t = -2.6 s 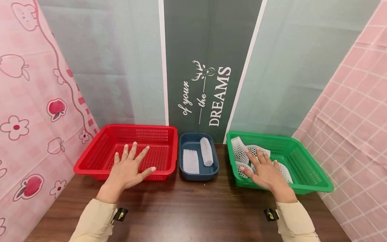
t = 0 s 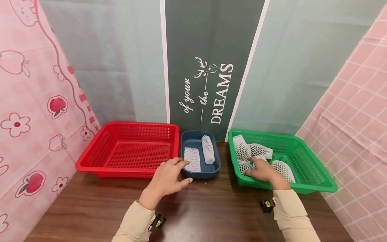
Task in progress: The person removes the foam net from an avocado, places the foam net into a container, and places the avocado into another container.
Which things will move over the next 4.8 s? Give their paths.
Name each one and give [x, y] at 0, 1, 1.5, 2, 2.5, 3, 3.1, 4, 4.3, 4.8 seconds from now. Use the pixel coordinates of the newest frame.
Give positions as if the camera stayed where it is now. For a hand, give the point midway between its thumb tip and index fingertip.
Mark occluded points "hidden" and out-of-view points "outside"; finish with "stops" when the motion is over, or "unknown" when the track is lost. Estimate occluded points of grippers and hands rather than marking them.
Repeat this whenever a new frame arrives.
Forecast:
dark green avocado: [244, 167] [244, 167] [244, 167] [244, 167] [242, 165] [249, 161] [249, 161] [245, 157] [240, 157] [231, 159]
white foam net sleeve: [244, 166] [244, 166] [244, 166] [244, 166] [242, 165] [248, 160] [248, 160] [245, 155] [239, 156] [230, 158]
left hand: [194, 173] [202, 180] [204, 183] [203, 184] [202, 182] [201, 177] [201, 176] [194, 177] [191, 177] [185, 177]
right hand: [251, 167] [247, 167] [247, 168] [245, 169] [245, 167] [251, 162] [251, 162] [249, 157] [244, 156] [238, 160]

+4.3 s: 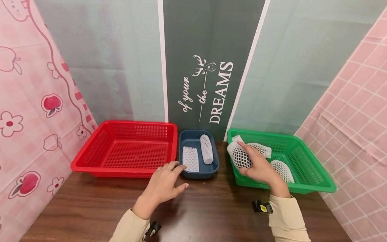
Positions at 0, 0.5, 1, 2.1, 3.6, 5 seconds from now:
dark green avocado: [241, 158] [231, 161] [225, 164] [214, 172] [200, 184] [197, 189]
white foam net sleeve: [239, 157] [230, 159] [224, 164] [212, 171] [199, 183] [196, 188]
left hand: [190, 178] [184, 178] [181, 179] [173, 188] [166, 191] [170, 191]
right hand: [244, 157] [237, 161] [231, 165] [219, 174] [206, 187] [206, 187]

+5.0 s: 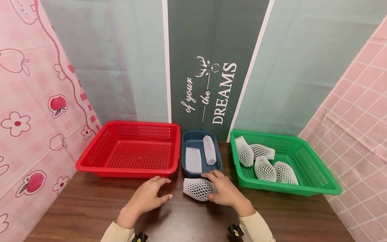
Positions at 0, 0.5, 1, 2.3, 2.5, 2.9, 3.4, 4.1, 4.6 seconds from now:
left hand: [173, 192] [180, 193] [183, 191] [188, 193] [189, 191] [192, 192] [194, 195] [194, 194] [190, 193]
right hand: [209, 187] [212, 188] [214, 191] stops

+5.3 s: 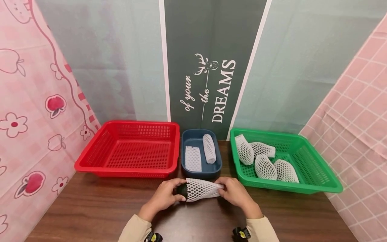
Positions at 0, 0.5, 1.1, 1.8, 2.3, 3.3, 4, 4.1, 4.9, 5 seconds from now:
dark green avocado: [190, 190] [189, 190] [189, 189] [189, 190] [184, 188] [176, 189] [171, 188] [171, 188] [162, 189] [161, 190]
white foam net sleeve: [202, 190] [202, 190] [198, 190] [198, 190] [203, 188] [207, 186] [208, 174] [207, 172] [202, 154] [201, 154]
left hand: [189, 193] [188, 193] [191, 191] [193, 192] [189, 191] [181, 191] [176, 191] [175, 191] [166, 192] [165, 192]
right hand: [221, 190] [220, 189] [210, 191] [209, 191] [216, 188] [221, 186] [220, 172] [220, 172] [213, 158] [212, 157]

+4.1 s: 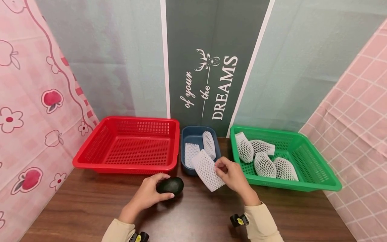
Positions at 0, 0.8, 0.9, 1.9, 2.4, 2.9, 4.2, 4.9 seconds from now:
dark green avocado: [171, 186] [162, 187] [161, 187] [156, 187] [155, 189] [154, 185] [148, 161] [145, 158]
white foam net sleeve: [208, 171] [202, 153] [201, 152] [194, 149] stops
left hand: [175, 189] [166, 189] [165, 190] [160, 190] [159, 191] [159, 188] [150, 161] [143, 155]
right hand: [220, 170] [214, 156] [213, 155] [204, 155] [205, 161] [200, 166] [187, 168] [181, 168]

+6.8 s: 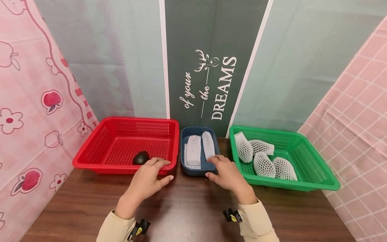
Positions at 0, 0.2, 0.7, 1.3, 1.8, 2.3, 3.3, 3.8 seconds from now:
left hand: [173, 172] [177, 173] [184, 175] [191, 178] [195, 178] [198, 178] [203, 181] [208, 182]
right hand: [211, 169] [214, 170] [222, 169] [233, 167] [239, 163] [245, 158] [248, 150] [248, 147]

